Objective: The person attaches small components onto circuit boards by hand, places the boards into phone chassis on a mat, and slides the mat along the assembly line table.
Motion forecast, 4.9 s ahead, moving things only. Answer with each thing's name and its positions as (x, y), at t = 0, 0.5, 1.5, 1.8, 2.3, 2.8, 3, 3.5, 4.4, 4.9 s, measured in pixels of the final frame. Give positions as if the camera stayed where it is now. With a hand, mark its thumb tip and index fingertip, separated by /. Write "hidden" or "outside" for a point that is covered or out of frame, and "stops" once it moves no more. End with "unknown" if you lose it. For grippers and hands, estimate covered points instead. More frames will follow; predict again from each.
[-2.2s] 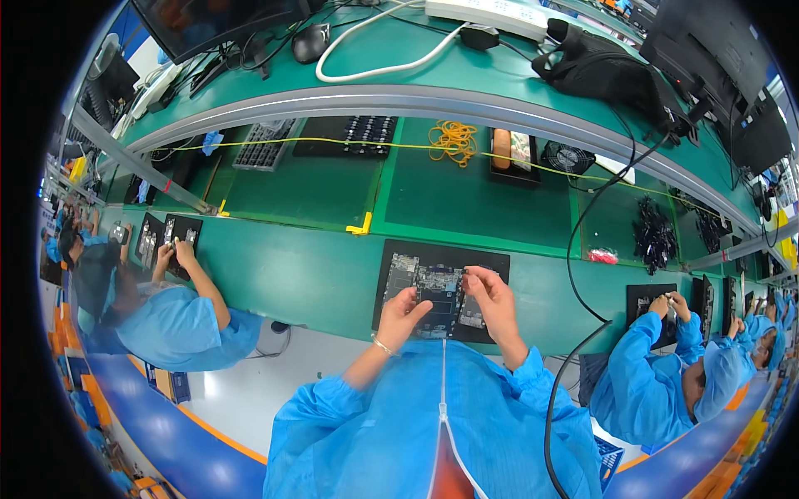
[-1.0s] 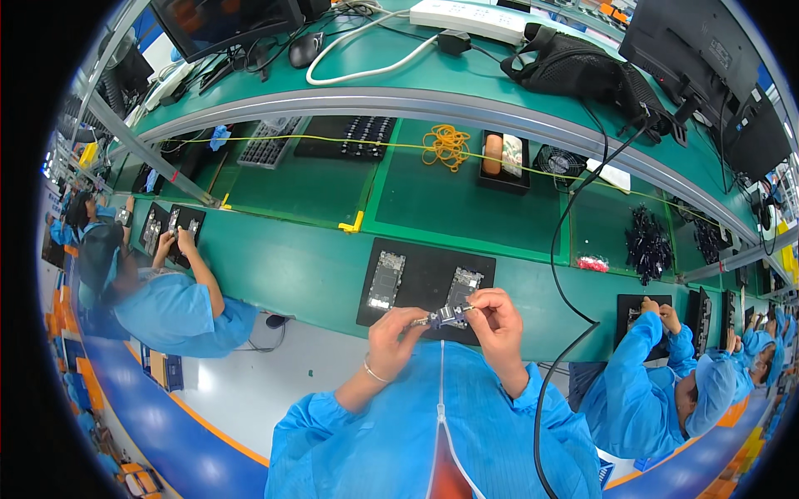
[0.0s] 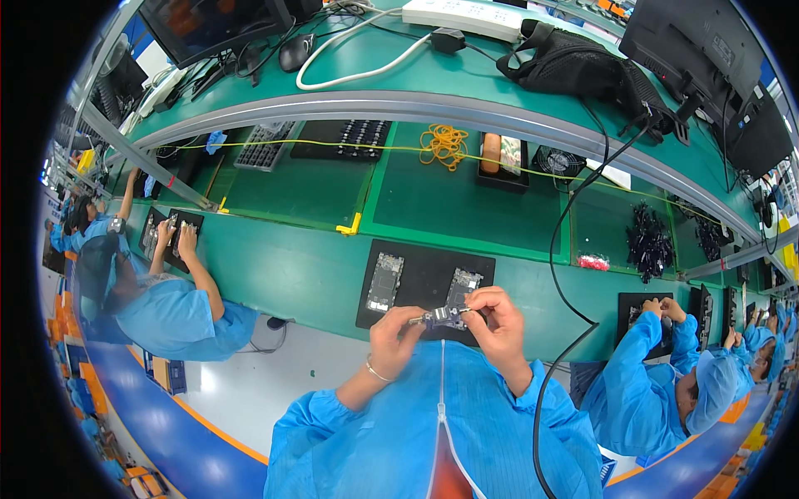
phone chassis with circuit board: (444, 319) (446, 316) (424, 293) stops
phone chassis with circuit board: (463, 292) (463, 292) (465, 294) (454, 292) (450, 307) (460, 316) (461, 320) (465, 331) (487, 329) (517, 324)
left hand: (420, 325)/(421, 317) (423, 323)/(423, 312) (421, 292)/(414, 284) (452, 299)/(447, 290) (448, 308)/(444, 295) (448, 324)/(441, 311) (449, 327)/(442, 313) (442, 327)/(444, 316) (439, 324)/(439, 315) (456, 326)/(457, 311)
right hand: (464, 315)/(472, 306) (464, 313)/(473, 304) (446, 313)/(466, 285) (442, 315)/(467, 284) (482, 291)/(479, 282) (480, 310)/(484, 300) (480, 313)/(485, 304) (478, 317)/(484, 310) (488, 320)/(486, 312) (491, 313)/(487, 310)

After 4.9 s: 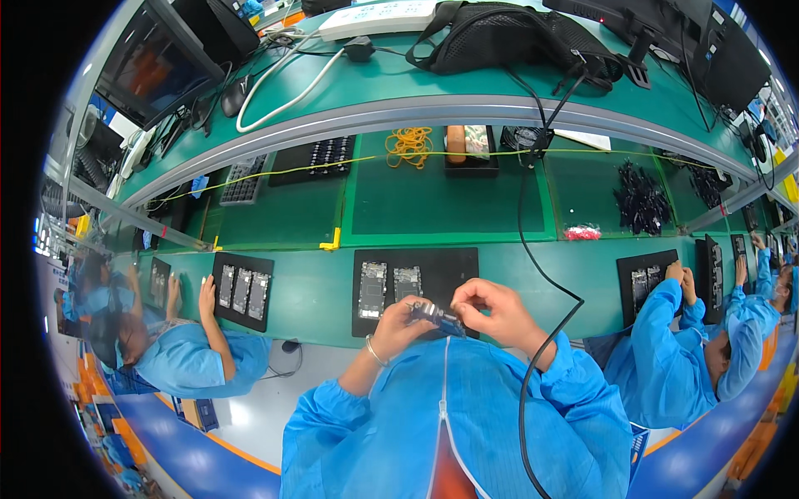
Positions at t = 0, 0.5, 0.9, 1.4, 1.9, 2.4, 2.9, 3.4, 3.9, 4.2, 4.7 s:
phone chassis with circuit board: (372, 289) (372, 289) (372, 289) (372, 289) (372, 289) (372, 289) (369, 283) (388, 302) stops
phone chassis with circuit board: (407, 286) (407, 286) (408, 295) (424, 292) stops
phone chassis with circuit board: (438, 319) (455, 293) stops
left hand: (433, 323)/(433, 308) (449, 294)/(437, 279) (422, 297)/(393, 274) (440, 324)/(410, 279) (438, 325)/(412, 278) (426, 295)/(404, 272) (388, 293)/(364, 271) (415, 327)/(391, 284) (416, 326)/(391, 285) (409, 312)/(392, 277) (389, 302)/(401, 278)
right hand: (459, 306)/(456, 304) (502, 293)/(500, 294) (474, 301)/(473, 301) (442, 283)/(442, 282) (440, 287)/(440, 283) (468, 286)/(465, 287) (451, 296)/(450, 297) (416, 286)/(418, 283) (417, 288)/(418, 286) (433, 280)/(431, 280) (468, 293)/(467, 293)

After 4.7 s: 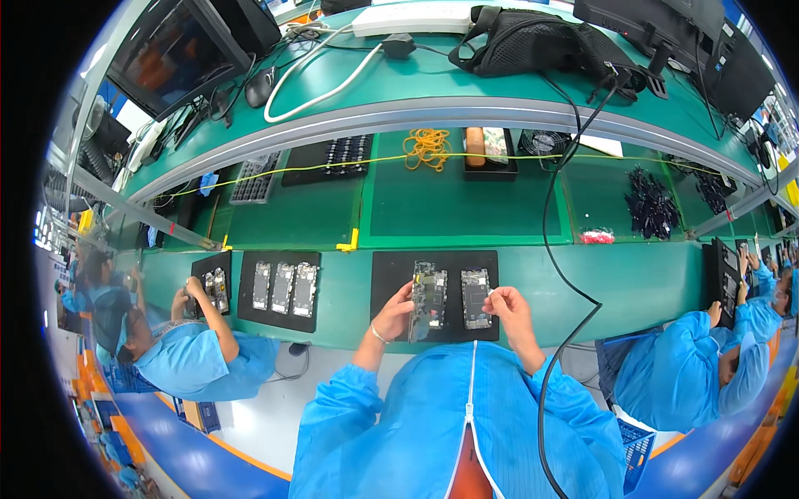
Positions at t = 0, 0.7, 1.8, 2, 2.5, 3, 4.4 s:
black foam mat: (434, 294) (434, 294) (461, 294) (510, 294) (575, 291) (663, 282) (663, 282)
phone chassis with circuit board: (427, 302) (466, 290) (497, 280) stops
black foam mat: (278, 289) (278, 289) (278, 289) (278, 289) (278, 289) (273, 291) (461, 292)
phone chassis with circuit board: (261, 286) (261, 286) (261, 286) (261, 286) (261, 286) (261, 286) (443, 294)
left hand: (414, 304)/(424, 280) (417, 308)/(425, 287) (394, 298)/(387, 300) (462, 300)/(454, 302) (366, 308)/(365, 308) (311, 322)/(316, 325) (437, 292)/(432, 286)
right hand: (493, 295)/(491, 295) (579, 268)/(582, 267) (528, 312)/(529, 305) (569, 314)/(571, 310) (572, 310)/(574, 304) (498, 317)/(497, 309) (496, 294)/(498, 286)

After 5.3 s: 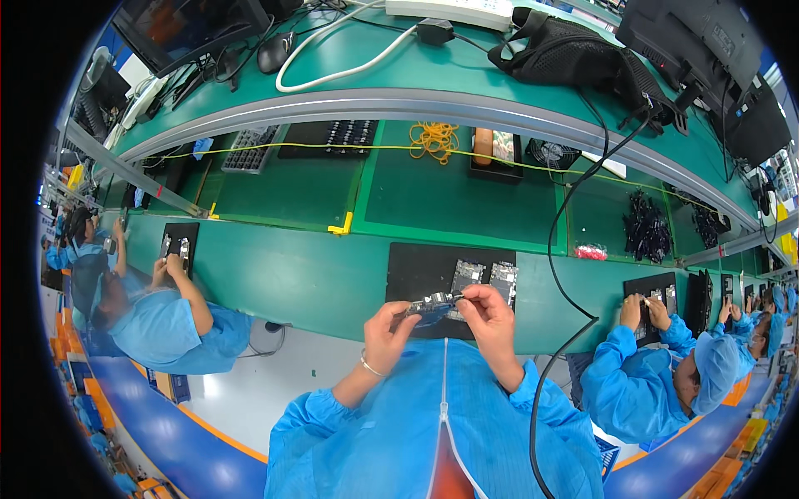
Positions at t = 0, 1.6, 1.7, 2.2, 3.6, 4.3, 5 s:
phone chassis with circuit board: (433, 308) (445, 333) (445, 336) (450, 336) (453, 335) (411, 288) (412, 291)
phone chassis with circuit board: (466, 286) (466, 286) (466, 286) (466, 286) (466, 286) (466, 286) (473, 302)
left hand: (416, 317)/(411, 307) (411, 327)/(413, 318) (410, 328)/(414, 318) (414, 330)/(416, 321) (417, 335)/(419, 327) (420, 285)/(410, 270) (458, 298)/(453, 289)
right hand: (460, 304)/(463, 296) (466, 327)/(471, 319) (467, 330)/(473, 323) (470, 330)/(477, 323) (472, 333)/(482, 323) (508, 325)/(508, 319) (506, 304)/(506, 296)

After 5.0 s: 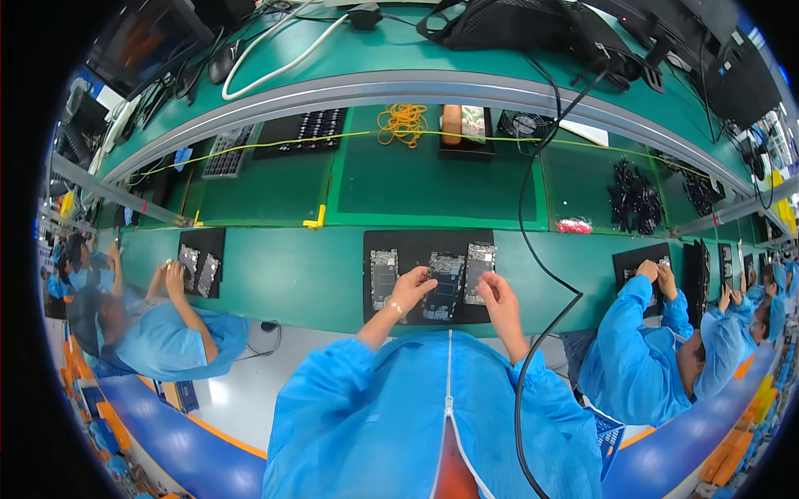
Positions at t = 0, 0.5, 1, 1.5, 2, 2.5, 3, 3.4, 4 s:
phone chassis with circuit board: (442, 286) (422, 309) (417, 325) (421, 336) (436, 340) (439, 341) (440, 331) stops
left hand: (435, 282)/(430, 274) (416, 307)/(412, 296) (411, 319)/(407, 307) (411, 324)/(412, 315) stops
right hand: (482, 285)/(482, 277) (461, 296)/(462, 285) (451, 310)/(457, 299) (451, 323)/(458, 314) (460, 326)/(465, 317) (462, 330)/(470, 321) stops

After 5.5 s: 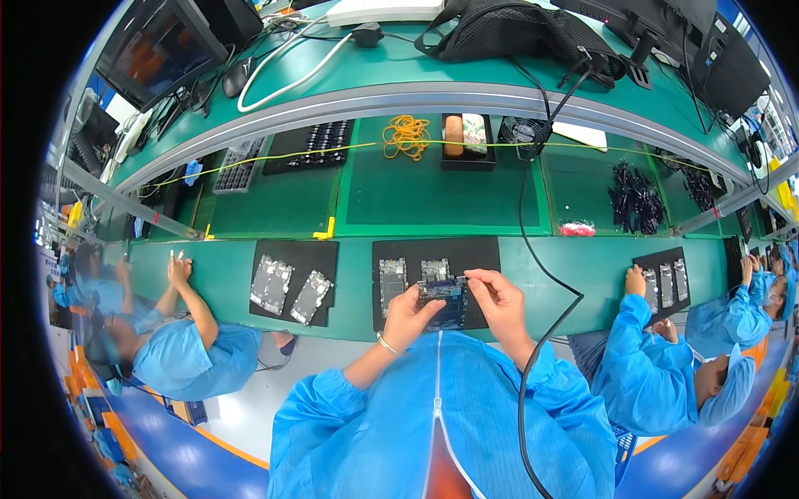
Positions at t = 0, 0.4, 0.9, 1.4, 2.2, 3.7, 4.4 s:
phone chassis with circuit board: (434, 272) (434, 272) (434, 272) (434, 272) (434, 272) (448, 288) (447, 284)
phone chassis with circuit board: (443, 301) (445, 306) (447, 319) (450, 327) (443, 334) (487, 277) (487, 277)
left hand: (440, 302)/(438, 290) (433, 314)/(430, 303) (438, 326)/(436, 314) (434, 331)/(437, 320) (434, 336)/(446, 323) (454, 295)/(422, 261) (460, 311)/(426, 263)
right hand: (476, 283)/(472, 272) (467, 304)/(469, 292) (467, 315)/(475, 306) (467, 324)/(478, 315) (478, 330)/(480, 318) (484, 283)/(483, 284) (460, 281)/(460, 276)

